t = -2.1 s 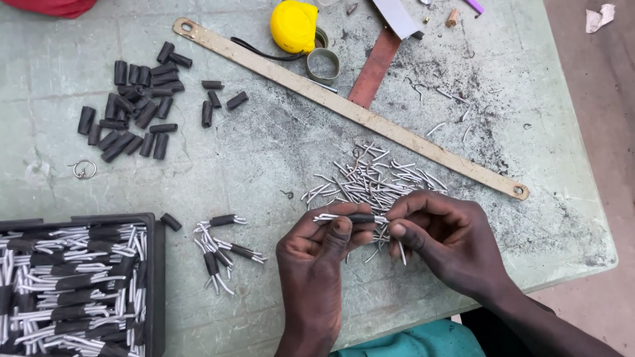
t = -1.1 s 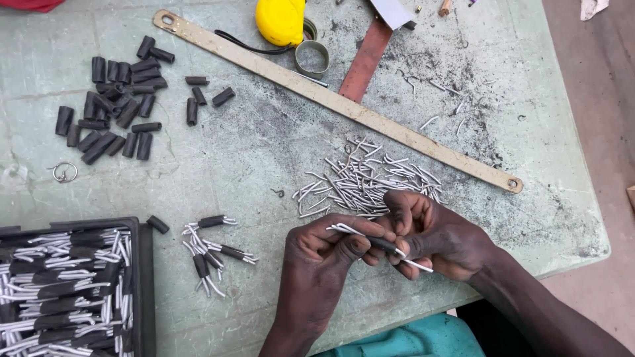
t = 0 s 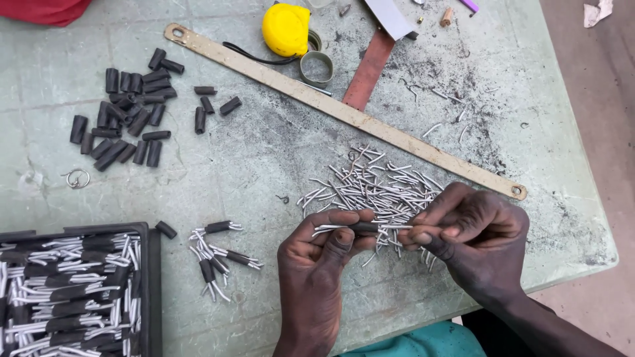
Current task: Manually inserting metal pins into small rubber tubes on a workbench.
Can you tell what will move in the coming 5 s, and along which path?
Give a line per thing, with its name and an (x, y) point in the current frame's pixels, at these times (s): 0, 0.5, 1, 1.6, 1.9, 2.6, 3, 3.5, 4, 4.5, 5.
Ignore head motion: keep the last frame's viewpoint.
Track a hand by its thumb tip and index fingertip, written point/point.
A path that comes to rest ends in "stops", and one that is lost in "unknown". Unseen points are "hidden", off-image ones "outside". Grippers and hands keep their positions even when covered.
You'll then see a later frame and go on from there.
black rubber tube with pins: (363, 228) (358, 229) (382, 250) (377, 222) (391, 206) (283, 249) (246, 251) (209, 267) stops
black rubber tube: (230, 105) (230, 105) (230, 105) (230, 105) (230, 105) (230, 105) (230, 105) (230, 105) (230, 105) (226, 105) (337, 212)
metal pin: hidden hidden hidden hidden (339, 221) (311, 320) (232, 312) (157, 328) (290, 241) (264, 245) hidden
left hand: (354, 227)/(356, 219) (345, 222)/(355, 217) (372, 234)/(388, 240) (357, 230)/(351, 202) (337, 220)/(353, 209) (310, 307)/(313, 298) (227, 300)/(222, 292) (162, 332)/(163, 317) (276, 230)/(283, 222) (255, 228)/(268, 224) (331, 226)/(323, 196)
right hand: (420, 240)/(449, 239) (404, 242)/(433, 249) (396, 268)/(422, 251) (388, 238)/(393, 229) (397, 217)/(391, 192) (290, 262)/(288, 254) (252, 265)/(248, 245) (258, 266)/(238, 248) (401, 199)/(393, 186) (231, 103)/(228, 97) (350, 226)/(338, 219)

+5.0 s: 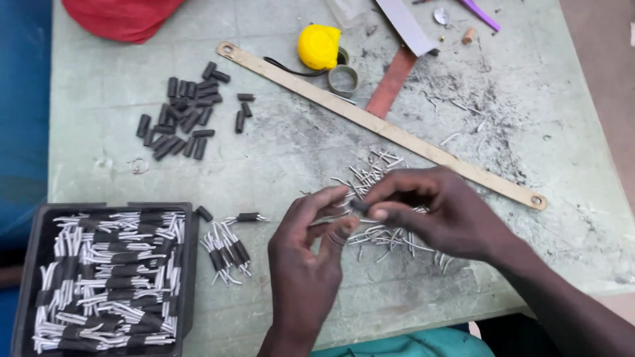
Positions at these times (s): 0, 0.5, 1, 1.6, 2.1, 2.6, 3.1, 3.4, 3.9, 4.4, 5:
black rubber tube: (359, 205) (295, 209) (321, 224) (326, 234) (335, 240) (306, 224) (304, 224) (323, 235) (334, 240) (344, 239) (311, 230)
metal pin: hidden hidden (355, 222) (344, 237) hidden hidden hidden hidden hidden hidden hidden
left hand: (354, 215)/(348, 190) (293, 214)/(290, 201) (317, 228)/(315, 215) (325, 236)/(318, 224) (335, 243)/(327, 234) (307, 226)/(302, 214) (303, 228)/(299, 213) (322, 236)/(316, 226) (328, 239)/(330, 226) (337, 241)/(346, 219) (303, 227)/(300, 204)
right hand: (371, 217)/(360, 211) (337, 198)/(332, 193) (361, 235)/(362, 232) (350, 244)/(347, 242) (350, 253)/(353, 250) (356, 250)/(359, 247) (361, 238)/(366, 237) (349, 239)/(352, 234) (348, 259)/(364, 240) (344, 264)/(356, 248) (369, 219)/(378, 188)

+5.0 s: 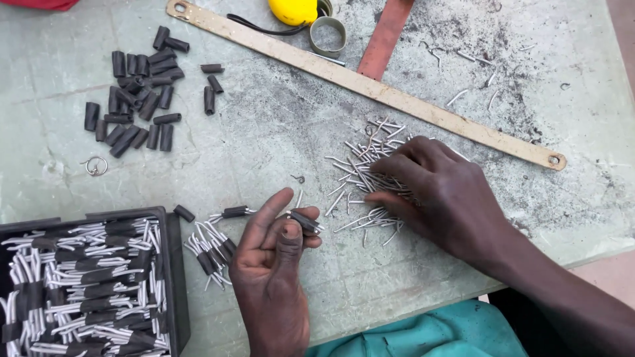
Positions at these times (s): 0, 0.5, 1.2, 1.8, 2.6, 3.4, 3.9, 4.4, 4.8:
black rubber tube: (304, 221) (307, 221) (321, 226) (340, 236) (330, 233) (337, 238) (346, 241) (351, 233) (306, 236)
metal pin: hidden (361, 204) (344, 234) (354, 225) (347, 240) hidden hidden hidden hidden
left hand: (293, 221)/(288, 191) (293, 223)/(297, 211) (307, 227)/(311, 218) (326, 235)/(330, 236) (318, 234)/(320, 227) (327, 236)/(325, 237) (336, 240)/(333, 240) (336, 239)/(331, 239) (372, 308)/(403, 325)
right hand: (368, 201)/(375, 165) (373, 210)/(384, 205) (347, 244)/(359, 236) (349, 247)/(370, 247) (352, 262)/(360, 244) (358, 262)/(356, 267) (358, 261)/(367, 252) (360, 249)/(365, 231) (323, 263)/(322, 250)

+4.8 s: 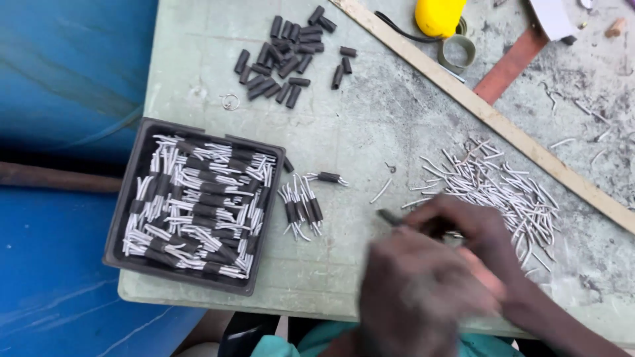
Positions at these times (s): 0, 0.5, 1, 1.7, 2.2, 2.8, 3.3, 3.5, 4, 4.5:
black rubber tube: (390, 217) (324, 201) stops
black rubber tube: (348, 52) (348, 52) (389, 56) (421, 223) (407, 214) (426, 229) (412, 217) (411, 216) (415, 220) (435, 235)
metal pin: hidden hidden hidden hidden hidden hidden hidden hidden (442, 226) (449, 239)
left hand: (477, 281)/(494, 310) (540, 325)/(535, 331) (416, 227)/(415, 208) (424, 220)/(421, 215) (412, 217)/(406, 205) (432, 229)/(431, 216) (416, 219)/(414, 207) (413, 217)/(412, 205) (420, 221)/(417, 208) (435, 234)/(438, 224)
right hand: (411, 241)/(407, 233) (387, 110)/(389, 111) (399, 63)/(394, 60) (458, 204)/(463, 178) (463, 239)/(468, 226) (452, 242)/(458, 234) (461, 198)/(460, 182) (469, 190)/(470, 181) (451, 233)/(461, 230) (441, 252)/(463, 239)

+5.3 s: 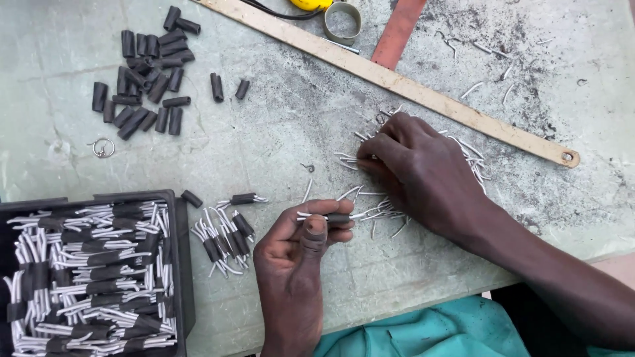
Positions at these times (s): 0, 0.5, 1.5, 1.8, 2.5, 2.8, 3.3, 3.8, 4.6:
left hand: (319, 214)/(342, 210) (314, 214)/(338, 207) (311, 215)/(324, 204) (312, 214)/(325, 204) (312, 216)/(327, 205) (317, 217)/(338, 210) (329, 223)/(344, 213) (329, 227)/(330, 210) (321, 218)/(306, 185)
right hand: (362, 162)/(364, 154) (386, 221)/(388, 222) (363, 175)/(362, 159) (353, 173)/(359, 166) (373, 227)/(368, 216) (373, 221)/(366, 211) (366, 222)/(399, 222) (373, 264)/(364, 259) (371, 180)/(381, 176)

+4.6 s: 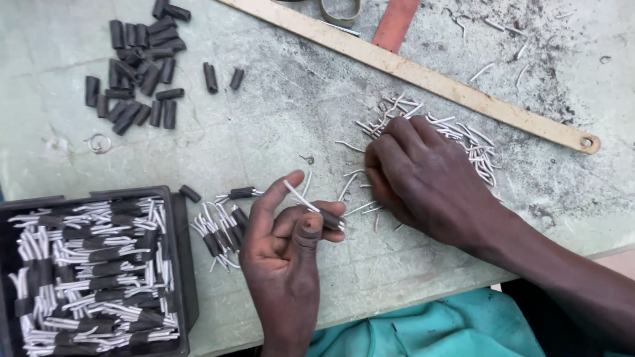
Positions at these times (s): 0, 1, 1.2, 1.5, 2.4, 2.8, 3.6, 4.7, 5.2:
black rubber tube: (329, 219) (331, 214) (336, 217) (344, 223) (352, 232) (350, 223) (258, 223) (251, 216) (251, 216)
black rubber tube: (210, 77) (210, 77) (210, 77) (210, 77) (210, 77) (210, 77) (210, 77) (366, 240) (349, 234)
left hand: (313, 212)/(299, 177) (312, 211)/(313, 194) (315, 215)/(320, 203) (321, 218)/(329, 208) (335, 225)/(348, 216) (338, 232)/(338, 216) (467, 338)/(430, 309) (357, 243)/(357, 229) (350, 234)/(343, 224)
right hand: (370, 168)/(379, 164) (369, 228)/(368, 226) (363, 235)/(374, 225) (366, 233)/(369, 229) (358, 252)/(378, 227) (361, 230)/(363, 215) (282, 223)/(249, 232) (376, 251)/(365, 241) (420, 148)/(411, 128)

